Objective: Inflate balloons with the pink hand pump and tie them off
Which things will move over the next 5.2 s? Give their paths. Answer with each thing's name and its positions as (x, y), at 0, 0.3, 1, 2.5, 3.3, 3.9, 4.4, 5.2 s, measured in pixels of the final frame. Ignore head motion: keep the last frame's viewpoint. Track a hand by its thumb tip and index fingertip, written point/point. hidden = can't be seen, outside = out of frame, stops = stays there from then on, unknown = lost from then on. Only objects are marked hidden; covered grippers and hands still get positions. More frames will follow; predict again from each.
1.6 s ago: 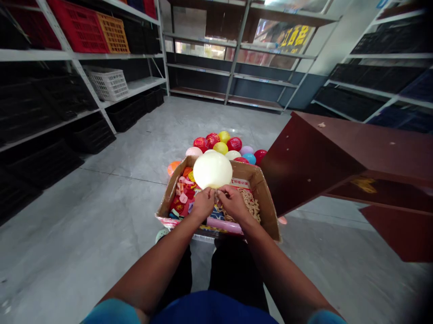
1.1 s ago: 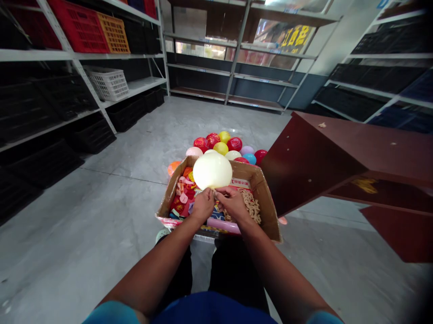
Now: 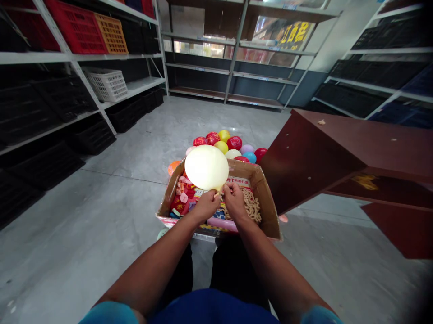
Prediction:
yellow Hello Kitty balloon: hidden hidden hidden (198, 180) (181, 181) (187, 180) (190, 178) (191, 183)
pink hand pump: (221, 223) (221, 223) (221, 223) (221, 223) (223, 225) (239, 205) (234, 211) (220, 201)
right hand: (224, 185)/(225, 188) (226, 185)/(226, 188) (213, 191)/(215, 197) (199, 177)/(200, 177) (222, 225)/(221, 222) (249, 219)/(245, 206) (240, 222)/(237, 210) (226, 212)/(225, 201)

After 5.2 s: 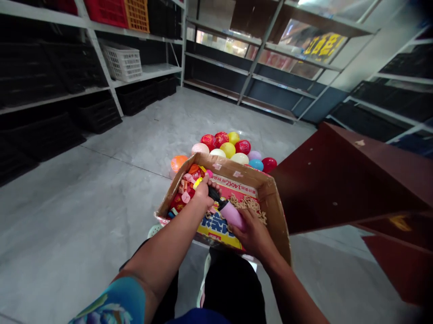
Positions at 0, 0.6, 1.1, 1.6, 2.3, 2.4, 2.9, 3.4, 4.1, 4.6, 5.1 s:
yellow Hello Kitty balloon: (198, 184) (172, 156) (183, 153) (173, 153) (170, 153) (169, 152) (178, 153) (171, 153) (169, 154) stops
pink hand pump: (228, 211) (232, 217) (218, 202) (230, 215) (229, 213) (231, 215) (218, 202) (229, 217) (229, 215) (219, 202) (230, 216)
left hand: (208, 172)/(209, 183) (194, 155)/(195, 167) (201, 157)/(202, 170) (194, 154)/(196, 167) (194, 153)/(195, 167) (194, 153)/(195, 167) (202, 157)/(202, 171) (198, 156)/(199, 170) (197, 156)/(199, 170) unknown
right hand: (234, 225)/(234, 211) (242, 236)/(241, 228) (224, 222)/(225, 213) (241, 237)/(237, 225) (241, 236)/(234, 222) (244, 239)/(235, 223) (225, 226)/(221, 213) (241, 242)/(233, 228) (245, 240)/(235, 229) (225, 225)/(220, 213) (245, 240)/(238, 232)

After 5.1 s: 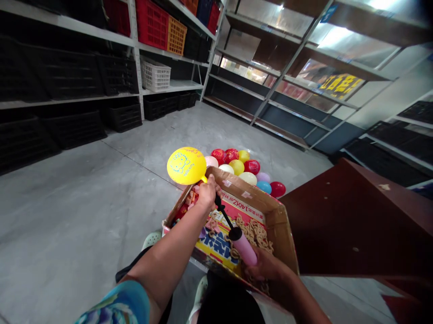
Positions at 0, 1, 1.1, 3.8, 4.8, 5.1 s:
yellow Hello Kitty balloon: (187, 166) (183, 165) (185, 162) (206, 162) (204, 160) (193, 158)
pink hand pump: (239, 239) (234, 238) (229, 231) (243, 219) (236, 219) (247, 237)
left hand: (214, 172)/(213, 185) (214, 166)/(212, 181) (217, 168)/(214, 182) (227, 175)/(225, 185) (224, 173)/(223, 183) (220, 171)/(219, 181)

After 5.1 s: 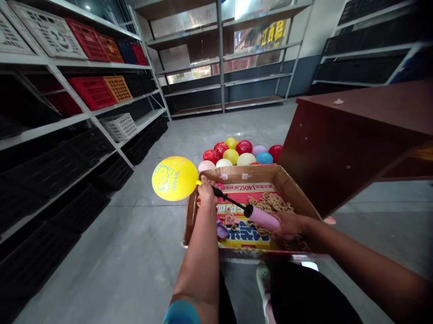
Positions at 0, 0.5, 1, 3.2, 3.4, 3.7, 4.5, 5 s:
yellow Hello Kitty balloon: (175, 178) (181, 173) (172, 185) (260, 159) (256, 155) (229, 150) (229, 163) (240, 172)
pink hand pump: (255, 214) (236, 206) (242, 209) (249, 244) stops
left hand: (204, 174)/(208, 183) (206, 174)/(210, 183) (201, 174)/(207, 183) (238, 186)/(238, 194) (238, 184)/(238, 189) (227, 180)/(228, 184) (227, 179)/(228, 183) (233, 182)/(234, 185)
right hand: (276, 236)/(262, 225) (248, 225)/(242, 216) (257, 229)/(250, 218) (238, 183)/(233, 184) (234, 182)/(227, 183) (254, 196)/(254, 196) (255, 201)/(256, 201) (246, 188)/(248, 188)

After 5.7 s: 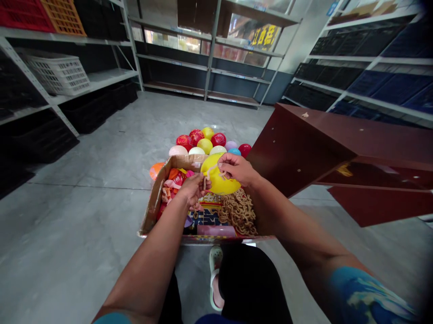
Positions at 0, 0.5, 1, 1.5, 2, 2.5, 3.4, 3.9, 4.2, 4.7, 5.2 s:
yellow Hello Kitty balloon: (221, 174) (219, 182) (237, 165) (220, 162) (198, 152) (197, 164) (196, 169) (206, 168) (202, 172) stops
short pale pink ribbon: (210, 172) (207, 166) (197, 177) (203, 176) (199, 174) (197, 179) (201, 179) stops
left hand: (206, 173)/(206, 176) (212, 179)/(209, 183) (217, 182)/(210, 185) (206, 175)/(201, 177) (202, 174)/(199, 176) (194, 175)/(195, 183) (198, 179)/(201, 184) (199, 175)/(201, 183) stops
right hand: (218, 166)/(221, 165) (204, 151)/(207, 153) (192, 171)/(186, 156) (217, 180)/(216, 192) unknown

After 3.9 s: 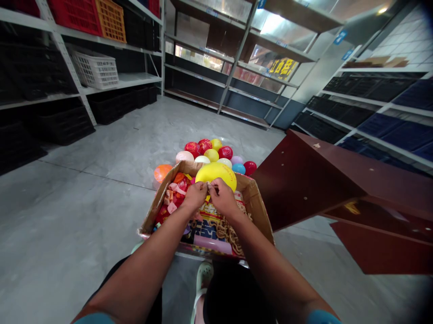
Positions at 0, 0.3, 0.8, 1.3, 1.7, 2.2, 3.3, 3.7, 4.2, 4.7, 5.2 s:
yellow Hello Kitty balloon: (216, 178) (211, 181) (211, 180) (212, 178) (213, 178) (220, 177) (207, 187) (232, 160) (229, 164) stops
short pale pink ribbon: (209, 185) (210, 186) (209, 184) (210, 185) (211, 186) (208, 187) (217, 184) (250, 157) hidden hidden hidden
right hand: (210, 187)/(210, 188) (211, 187)/(210, 189) (209, 186)/(209, 184) (210, 187)/(214, 190) (214, 186)/(217, 188) (213, 189)/(214, 191) (221, 178)/(222, 180) (257, 152)/(258, 155) (196, 185)/(197, 185) unknown

